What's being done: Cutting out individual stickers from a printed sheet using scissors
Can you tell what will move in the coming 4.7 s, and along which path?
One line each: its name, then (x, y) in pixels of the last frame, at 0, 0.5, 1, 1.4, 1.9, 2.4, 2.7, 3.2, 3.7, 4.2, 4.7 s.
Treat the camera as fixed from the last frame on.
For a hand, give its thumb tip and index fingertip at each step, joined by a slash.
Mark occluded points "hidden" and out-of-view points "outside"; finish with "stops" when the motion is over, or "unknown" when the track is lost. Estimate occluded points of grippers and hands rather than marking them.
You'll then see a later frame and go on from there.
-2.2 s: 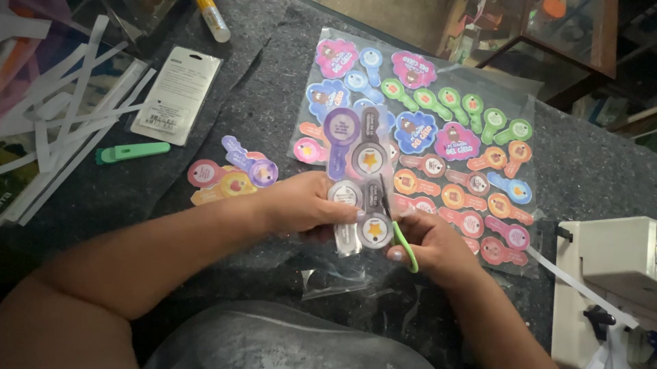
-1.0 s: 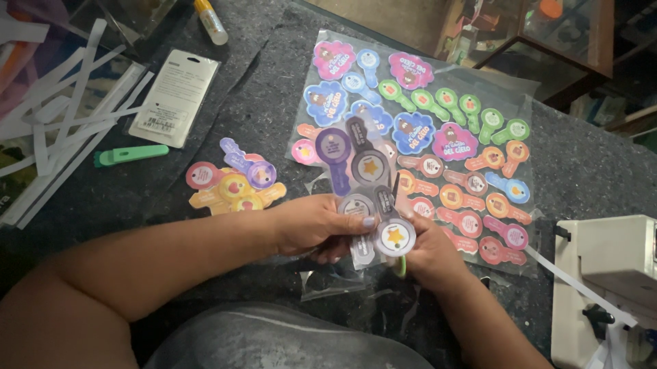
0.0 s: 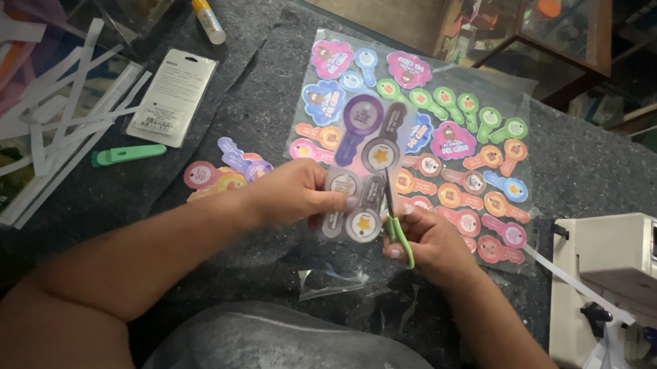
laminated piece with gray key stickers: (353, 206) (344, 200) (344, 200) (342, 199) (352, 188) (351, 174) (351, 177) (351, 180) (349, 179) (350, 178) (353, 190)
laminated piece with purple key sticker: (373, 133) (378, 133) (377, 133) (380, 134) (396, 124) (413, 136) (416, 147) (417, 153) (416, 156) (412, 153) (416, 169)
left hand: (354, 206)/(341, 218) (342, 194)/(327, 207) (341, 194)/(328, 206) (341, 193)/(327, 204) (352, 191)/(359, 189) (354, 189)/(362, 191) (347, 198)/(356, 201) (344, 199)/(352, 203) (343, 199)/(350, 203) (345, 200)/(352, 202) (345, 211)/(349, 219)
right hand: (387, 255)/(385, 226) (385, 253)/(382, 228) (384, 252)/(378, 227) (384, 252)/(380, 228) (384, 240)/(383, 221) (381, 238)/(375, 216) (385, 235)/(378, 213) (386, 238)/(378, 209) (388, 238)/(382, 216) (384, 239)/(383, 218) (385, 238)/(380, 213)

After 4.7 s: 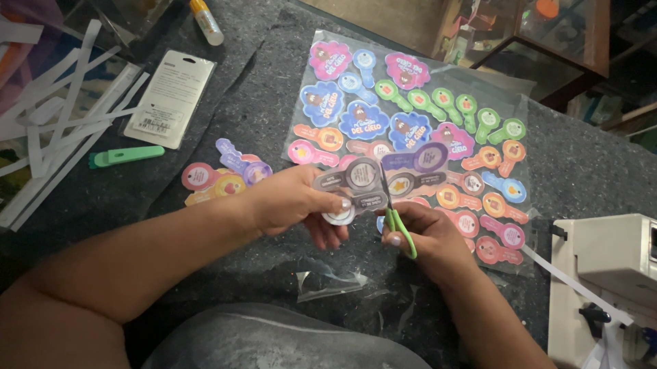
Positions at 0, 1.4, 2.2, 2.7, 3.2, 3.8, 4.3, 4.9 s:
laminated piece with gray key stickers: (351, 191) (351, 201) (352, 200) (353, 204) (353, 202) (351, 198) (349, 191) (344, 187)
laminated piece with purple key sticker: (415, 170) (386, 168) stops
left hand: (343, 212)/(348, 221) (341, 219)/(339, 234) (339, 217)/(337, 228) (339, 221)/(335, 237) (338, 219)/(335, 235) (333, 212)/(330, 228) (329, 203)/(322, 218) (324, 196)/(321, 210)

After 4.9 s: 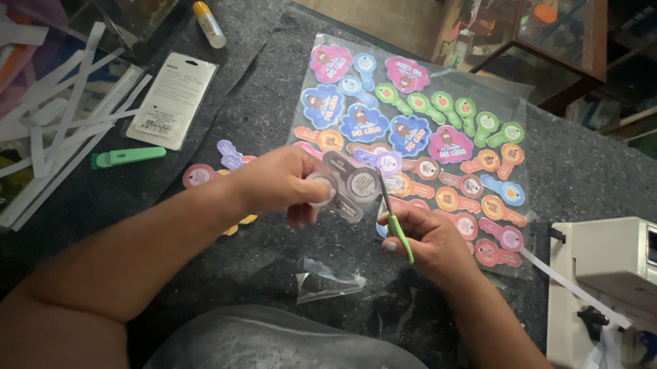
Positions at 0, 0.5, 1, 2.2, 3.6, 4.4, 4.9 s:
green-handled scissors: (392, 216) (391, 216) (405, 213) (379, 217) (382, 219) stops
left hand: (324, 197)/(321, 210) (322, 184)/(318, 198) (327, 191)/(326, 202) (360, 200)/(367, 181) (353, 199)/(362, 180) (352, 198)/(363, 189) (345, 202)/(360, 188)
right hand: (382, 245)/(379, 222) (381, 244)/(378, 225) (387, 234)/(388, 207) (369, 247)/(365, 218) (373, 248)/(371, 226) (371, 253)/(369, 223) (374, 254)/(371, 231)

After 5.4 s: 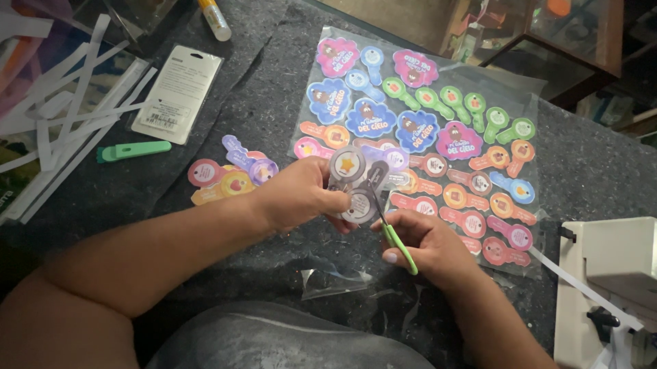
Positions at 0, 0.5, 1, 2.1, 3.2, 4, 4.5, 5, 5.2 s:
green-handled scissors: (386, 225) (387, 228) (394, 230) (392, 229) (396, 218) (400, 215) stops
laminated piece with gray key stickers: (357, 184) (361, 195) (366, 197) (364, 200) (365, 207) (365, 197) (360, 186) (355, 172) (353, 168)
left hand: (351, 206)/(366, 198) (354, 216)/(370, 208) (373, 214)/(370, 210) (379, 215)/(367, 215) (367, 228)/(364, 224) (355, 219)/(355, 216) (344, 205)/(345, 204) (335, 186)/(340, 180) (336, 180)/(339, 174)
right hand: (383, 258)/(377, 232) (385, 264)/(377, 233) (382, 258)/(380, 227) (373, 247)/(378, 222) (376, 249)/(379, 218) (385, 246)/(388, 218) stops

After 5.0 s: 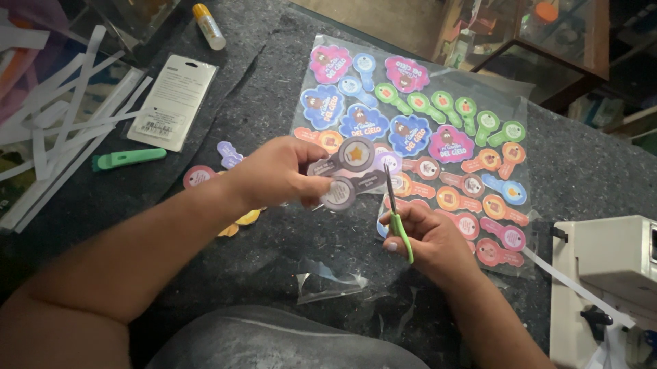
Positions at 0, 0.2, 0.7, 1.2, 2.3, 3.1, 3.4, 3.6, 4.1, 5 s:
green-handled scissors: (395, 215) (394, 215) (386, 219) (381, 221) (381, 223) (379, 223) (380, 226) (381, 229) (379, 227) (379, 236)
laminated piece with gray key stickers: (349, 174) (347, 170) (346, 154) (342, 154) (358, 160) (364, 167) (364, 169) (365, 171) (367, 176) (370, 190)
left hand: (330, 189)/(334, 183) (330, 182)/(333, 177) (347, 175)/(349, 157) (347, 180)/(345, 159) (354, 186)/(352, 176) (362, 200)/(359, 203) (362, 204)/(356, 204) (357, 206)/(353, 205) (359, 210)/(357, 210) (349, 222)/(351, 221)
right hand: (384, 244)/(384, 220) (384, 245)/(383, 222) (374, 248)/(375, 227) (370, 252)/(372, 230) (371, 252)/(371, 229) (370, 257)/(367, 227) (372, 259)/(368, 233) (375, 261)/(370, 236) (375, 261)/(368, 236) (380, 272)/(372, 249)

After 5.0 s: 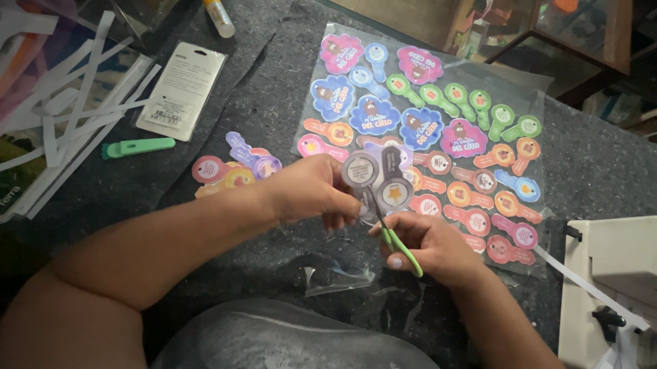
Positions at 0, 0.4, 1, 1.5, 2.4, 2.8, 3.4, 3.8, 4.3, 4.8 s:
laminated piece with gray key stickers: (378, 181) (378, 177) (377, 173) (386, 176) (386, 186) (387, 183) (385, 181) (384, 182) (383, 187) (383, 196)
left hand: (355, 214)/(357, 213) (362, 210)/(359, 211) (371, 207)/(365, 211) (362, 201)/(361, 210) (363, 209)/(362, 216) (373, 212)/(371, 220) (380, 213)/(369, 223) (363, 185)/(355, 196) (363, 188)/(357, 201) (364, 199)/(360, 207)
right hand: (385, 264)/(378, 241) (384, 259)/(379, 236) (381, 259)/(377, 229) (385, 257)/(381, 234) (386, 265)/(379, 237) (383, 261)/(378, 233) (373, 254)/(371, 219) (378, 257)/(379, 231) (379, 257)/(378, 231) (389, 258)/(382, 232)

